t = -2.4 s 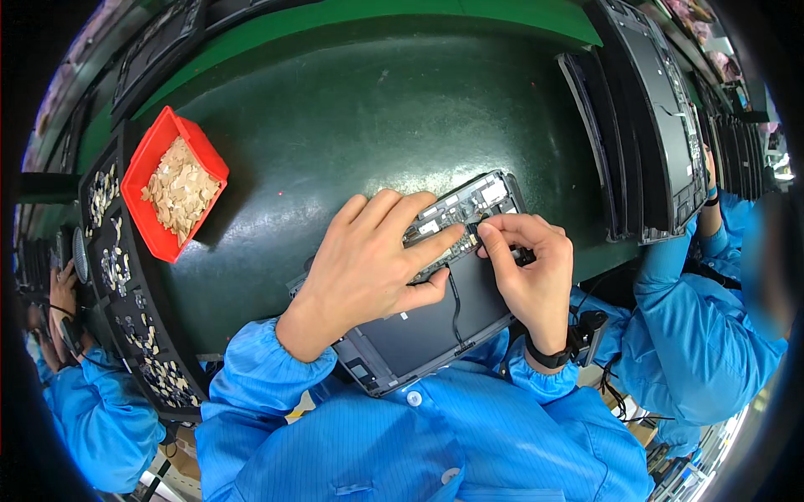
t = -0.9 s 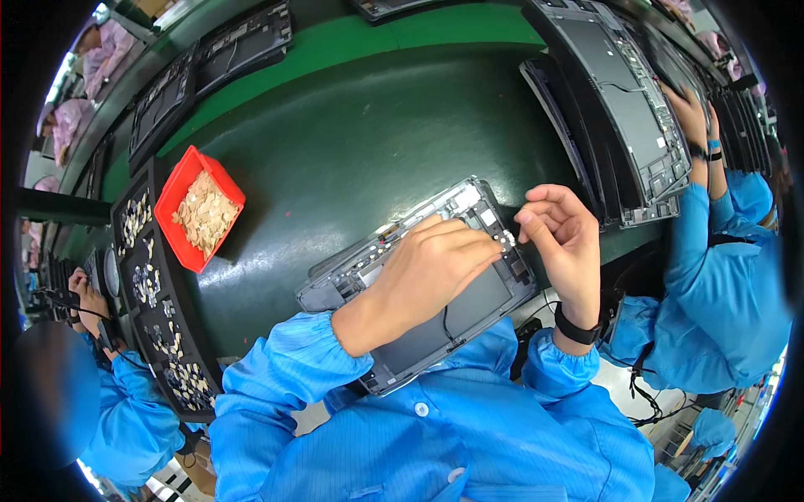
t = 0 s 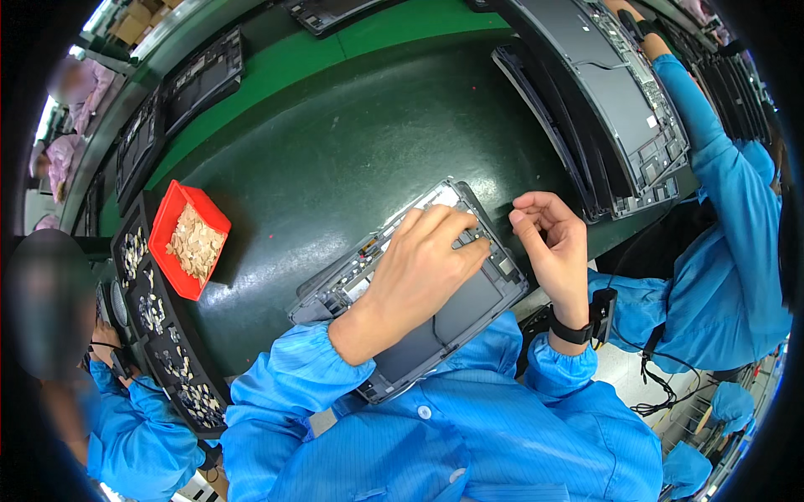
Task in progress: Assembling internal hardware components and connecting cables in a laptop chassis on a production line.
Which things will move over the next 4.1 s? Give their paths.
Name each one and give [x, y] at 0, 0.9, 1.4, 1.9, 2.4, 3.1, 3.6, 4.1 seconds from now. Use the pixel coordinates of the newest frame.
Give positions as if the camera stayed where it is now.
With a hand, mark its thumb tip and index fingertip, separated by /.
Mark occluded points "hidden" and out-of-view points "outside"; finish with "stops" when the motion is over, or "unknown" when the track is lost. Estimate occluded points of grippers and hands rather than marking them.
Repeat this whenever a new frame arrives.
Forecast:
open gray laptop chassis: [415, 295] [396, 283] [391, 250] [417, 237] [383, 152] [185, 67] [117, 134] [117, 134]
open gray laptop chassis: [201, 79] [201, 79] [201, 79] [197, 83] [192, 81] [166, 80] [217, 71] [329, 70]
left hand: [478, 262]/[483, 249] [482, 312]/[485, 262] [258, 97]/[254, 85] [217, 109]/[211, 80] [223, 85]/[230, 61] [191, 57]/[198, 44] [165, 48]/[177, 26] [274, 240]/[275, 183]
right hand: [513, 216]/[514, 203] [499, 234]/[513, 237] [509, 214]/[517, 210] [526, 229]/[532, 224] [528, 174]/[533, 177] [338, 4]/[352, 2] [199, 11]/[213, 36] [414, 35]/[400, 32]

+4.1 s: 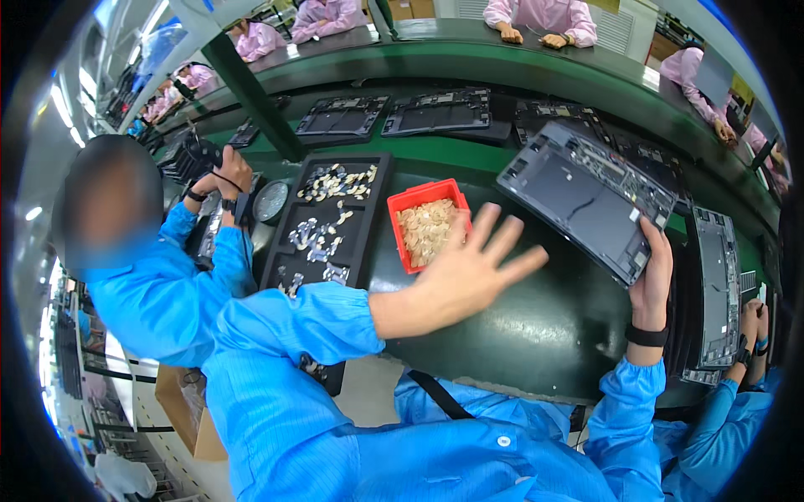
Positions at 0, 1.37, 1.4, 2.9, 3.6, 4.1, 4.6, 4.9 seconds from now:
open gray laptop chassis: [585, 201] [566, 240] [566, 244] [580, 274] stops
left hand: [492, 280]/[536, 250] [375, 310]/[374, 286] [384, 311]/[384, 289] [354, 198]/[352, 192] [517, 263]/[515, 249] [513, 272]/[513, 259] [482, 232]/[484, 221] [521, 284]/[524, 266]
right hand: [644, 219]/[634, 209] [626, 241]/[611, 239] [626, 243]/[611, 242] [629, 282]/[631, 264] [532, 272]/[525, 261] [528, 281]/[519, 267] [533, 273]/[523, 258] [525, 288]/[514, 281]

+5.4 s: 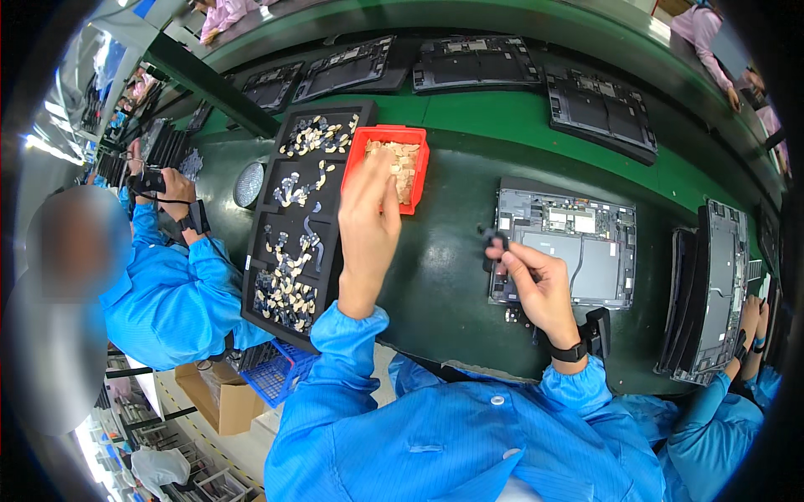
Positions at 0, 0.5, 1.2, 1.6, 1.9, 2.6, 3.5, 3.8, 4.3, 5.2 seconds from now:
open gray laptop chassis: [565, 247] [565, 247] [555, 272] [550, 274] [552, 275] [548, 276] [563, 279] [546, 273] [550, 271] [554, 270]
small black flex cable: [495, 241] [524, 244] [607, 250] [602, 251] [602, 251] [600, 252] [635, 270] [614, 249] [624, 265] hidden
left hand: [402, 190]/[401, 167] [521, 266]/[520, 268] [579, 256]/[597, 239] [577, 258]/[592, 242] [576, 259]/[592, 243] [576, 257]/[593, 242] [609, 269]/[620, 259] [602, 258]/[615, 247] [609, 268]/[618, 261] [604, 324]/[619, 271]
right hand: [504, 259]/[494, 245] [534, 264]/[531, 241] [613, 246]/[610, 247] [607, 243]/[606, 246] [607, 244]/[606, 248] [606, 244]/[604, 248] [650, 248]/[647, 243] [630, 241]/[628, 237] [641, 240]/[637, 237] [629, 272]/[632, 270]

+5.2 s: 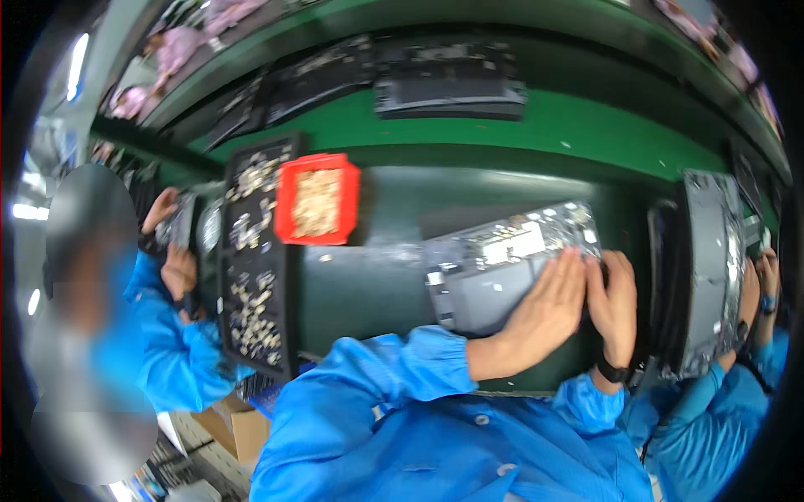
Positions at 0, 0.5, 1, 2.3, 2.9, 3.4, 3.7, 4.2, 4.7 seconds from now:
open gray laptop chassis: [513, 267] [567, 122] [551, 91] stops
open gray laptop chassis: [319, 79] [319, 79] [319, 79] [562, 232] [519, 244] stops
small black flex cable: hidden [477, 337] [477, 337] [477, 337] [512, 327] [494, 321] [468, 320] [456, 303] [423, 303]
left hand: [572, 322]/[579, 264] [552, 285]/[564, 240] [542, 255]/[538, 226] [461, 320]/[463, 291] [499, 343]/[502, 334] [488, 325]/[490, 303] [446, 311]/[448, 299] [455, 321]/[460, 301] [402, 282]/[404, 279]
right hand: [593, 262]/[598, 257] [657, 147]/[661, 123] [531, 8]/outside [652, 286]/[657, 263] [517, 333]/[515, 311] [504, 320]/[498, 309] [481, 314]/[472, 302] [465, 312]/[455, 308] [443, 314]/[430, 308]

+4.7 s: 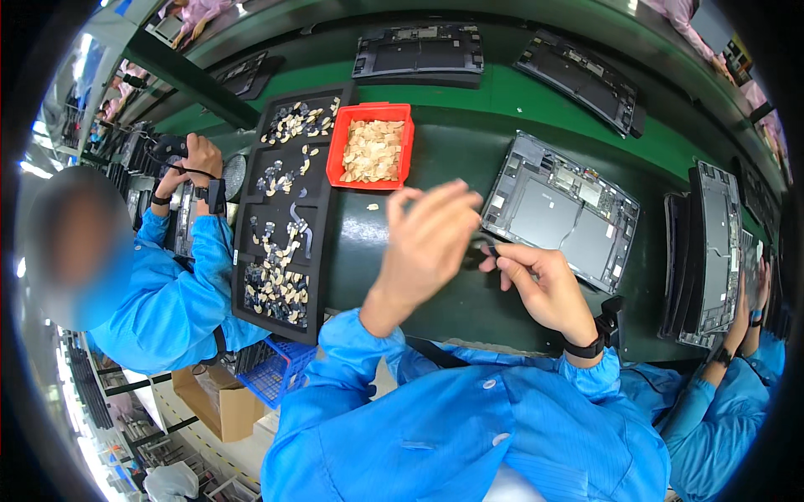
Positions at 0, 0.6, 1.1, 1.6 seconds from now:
open gray laptop chassis: [562, 211] [562, 211] [557, 217] [529, 283]
small black flex cable: [486, 248] [528, 230] [631, 267] [592, 259]
left hand: [465, 226]/[470, 222] [515, 228]/[518, 232] [592, 227]/[616, 203] [560, 273]/[573, 254]
right hand: [500, 264]/[486, 258] [536, 230]/[533, 204] [625, 266]/[620, 255] [592, 257]/[591, 256]

